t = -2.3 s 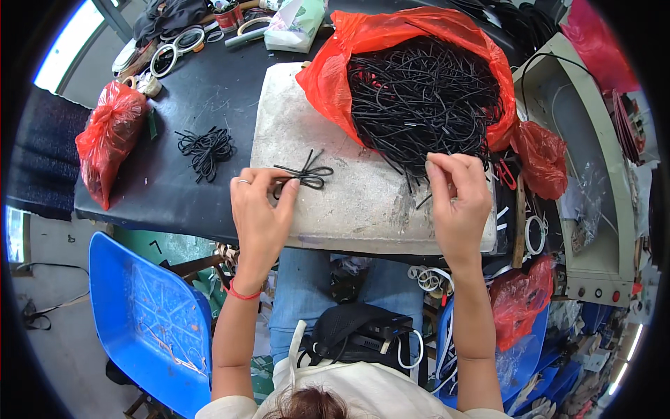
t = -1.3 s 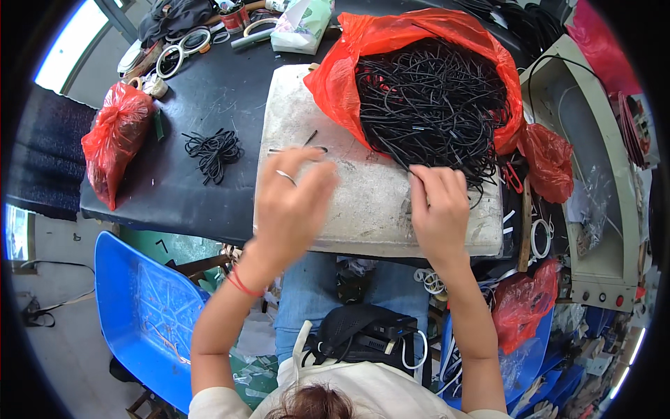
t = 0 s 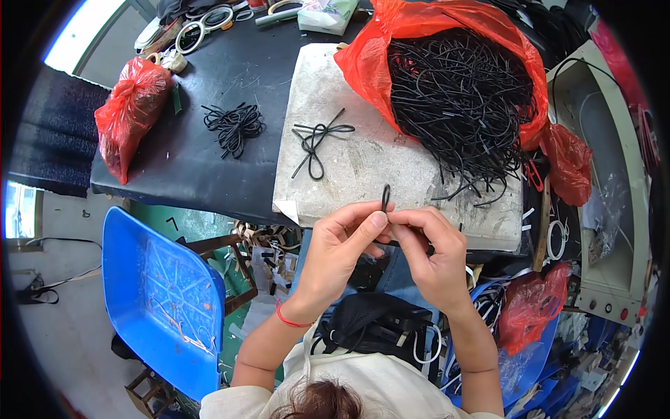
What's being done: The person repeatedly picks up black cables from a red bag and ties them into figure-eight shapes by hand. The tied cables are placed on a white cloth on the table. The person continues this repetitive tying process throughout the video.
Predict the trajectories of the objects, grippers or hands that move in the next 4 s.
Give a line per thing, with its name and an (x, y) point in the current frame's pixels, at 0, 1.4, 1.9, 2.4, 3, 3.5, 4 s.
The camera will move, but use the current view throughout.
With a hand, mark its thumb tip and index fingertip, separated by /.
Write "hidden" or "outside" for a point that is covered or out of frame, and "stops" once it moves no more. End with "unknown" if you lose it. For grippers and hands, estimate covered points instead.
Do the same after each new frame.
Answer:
black cable: (385, 206) (391, 221) (388, 221) (378, 239) (394, 248) (394, 246) (408, 244)
left hand: (379, 217)/(387, 207) (382, 231)/(389, 215) (377, 227)/(380, 215) (384, 244)/(371, 216) (395, 255)/(397, 240) (394, 260)/(388, 252) (401, 260)/(402, 248)
right hand: (398, 228)/(393, 214) (403, 234)/(403, 226) (395, 242)/(388, 235) (391, 228)/(394, 225) (406, 209)/(406, 223) (399, 233)/(400, 239) (417, 218)/(415, 232)

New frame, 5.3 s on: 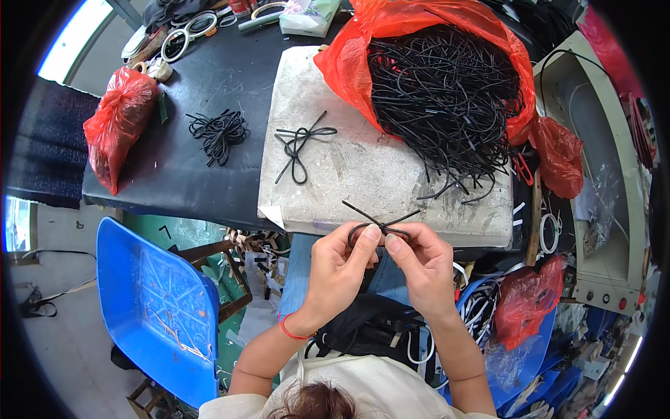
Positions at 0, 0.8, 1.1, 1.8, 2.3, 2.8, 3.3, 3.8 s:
black cable: (382, 227) (391, 239) (399, 247) (388, 216) (379, 216) (373, 228) (363, 214) (307, 157)
left hand: (375, 228)/(382, 239) (386, 249)/(389, 234) (393, 255)/(396, 240) (371, 222)/(382, 217) (364, 217)/(375, 211) (358, 220)/(367, 226) (343, 211)/(342, 210) (368, 203)/(369, 178)
right hand: (393, 240)/(387, 233) (396, 223)/(403, 234) (404, 216)/(410, 229) (430, 198)/(392, 210) (412, 208)/(385, 212) (389, 227)/(383, 225) (403, 209)/(393, 200) (421, 171)/(423, 162)

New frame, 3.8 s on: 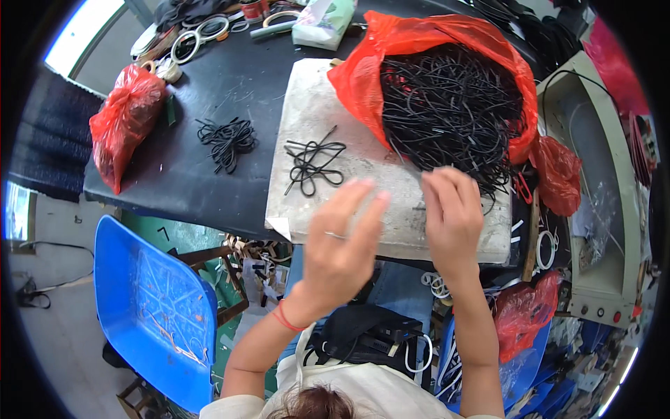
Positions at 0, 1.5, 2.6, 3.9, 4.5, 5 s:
black cable: hidden (362, 228) (381, 242) (384, 259) (397, 252) (390, 254)
left hand: (375, 219)/(378, 194) (355, 223)/(365, 225) (369, 248)/(377, 235) (384, 267)/(374, 238) (393, 269)/(395, 260) (391, 264)/(391, 250)
right hand: (427, 189)/(429, 180) (404, 246)/(402, 231) (393, 258)/(389, 244) (392, 231)/(390, 237) (408, 224)/(404, 231) (397, 239)/(393, 243)

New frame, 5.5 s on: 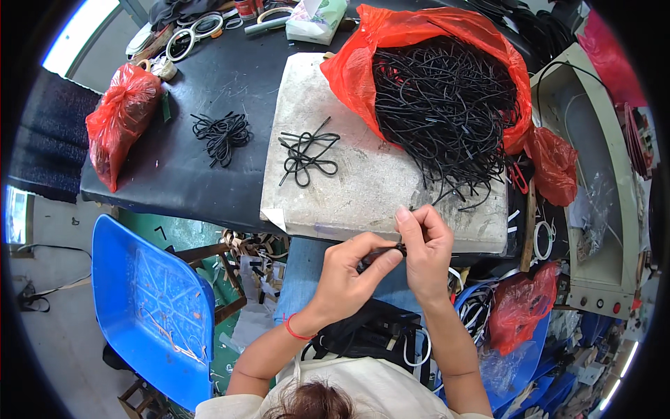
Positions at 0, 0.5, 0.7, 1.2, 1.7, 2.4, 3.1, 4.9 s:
black cable: (398, 247) (389, 242) (402, 243) (384, 230) (381, 226) (386, 243) (390, 247) (380, 230)
left hand: (394, 256)/(393, 247) (386, 252)/(385, 253) (397, 258)/(395, 252) (377, 238)/(381, 240) (372, 230)/(379, 233) (384, 238)/(395, 239) (390, 245)/(398, 249) (373, 236)/(375, 227)
right hand: (404, 212)/(403, 228) (394, 231)/(402, 247) (404, 222)/(412, 245) (392, 239)/(389, 236) (395, 241)/(387, 233) (395, 224)/(386, 221) (402, 211)/(394, 225) (388, 242)/(383, 233)

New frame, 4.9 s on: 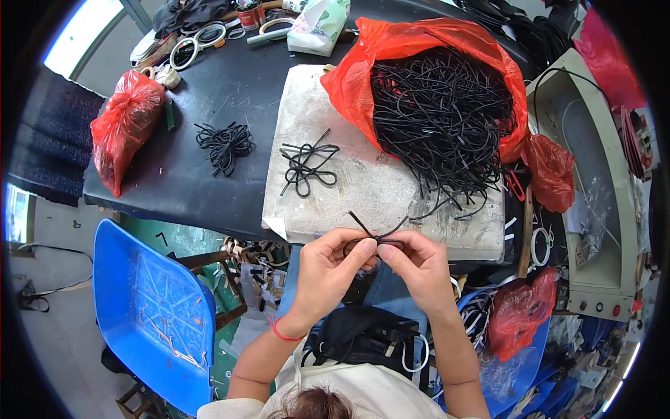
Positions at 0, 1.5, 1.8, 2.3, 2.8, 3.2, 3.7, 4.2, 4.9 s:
black cable: (377, 239) (380, 226) (377, 225) (310, 160) stops
black cable: hidden hidden hidden hidden (405, 235) (402, 242) (378, 204) (368, 220) (366, 232)
left hand: (370, 244)/(373, 236) (362, 226)/(371, 220) (357, 223)/(367, 221) (316, 180)/(303, 159) (389, 246)/(397, 229) (382, 246)/(389, 248) (370, 235)/(375, 233) (364, 229)/(371, 220) (359, 227)/(367, 232)
right hand: (386, 250)/(381, 242) (410, 214)/(387, 221) (411, 215)/(385, 218) (408, 162)/(411, 153) (419, 240)/(424, 227) (418, 244)/(420, 229) (411, 226)/(412, 212) (386, 240)/(382, 225) (385, 245)/(381, 230)

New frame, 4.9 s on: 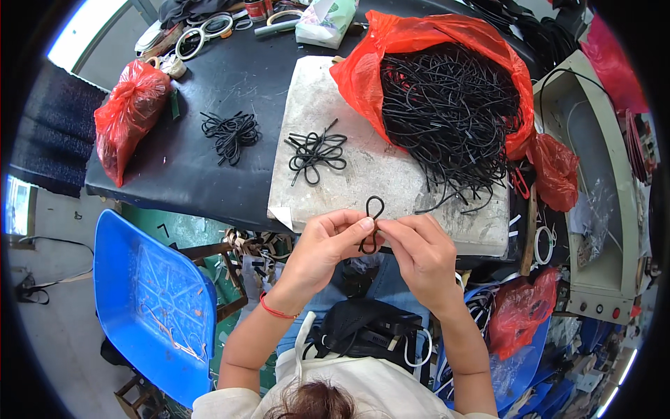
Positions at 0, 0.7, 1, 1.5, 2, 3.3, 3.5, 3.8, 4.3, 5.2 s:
black cable: (373, 223) (372, 212) (394, 233) (380, 222) (390, 222) (387, 243) (391, 246) (392, 244) (399, 248) (384, 237)
left hand: (366, 218)/(374, 224) (364, 219)/(370, 209) (379, 247)/(387, 229) (368, 224)/(373, 215) (379, 234)/(380, 225) (387, 254)/(381, 253) (390, 259)/(383, 247) (386, 258)/(386, 249) (390, 263)/(390, 252) (378, 242)/(380, 243)
right hand: (392, 237)/(389, 221) (398, 239)/(399, 232) (409, 225)/(406, 216) (387, 247)/(377, 239) (387, 225)/(390, 226) (387, 227)/(389, 233) (393, 220)/(393, 228) (394, 218)/(395, 228) (405, 213)/(404, 227) (395, 251)/(389, 238)

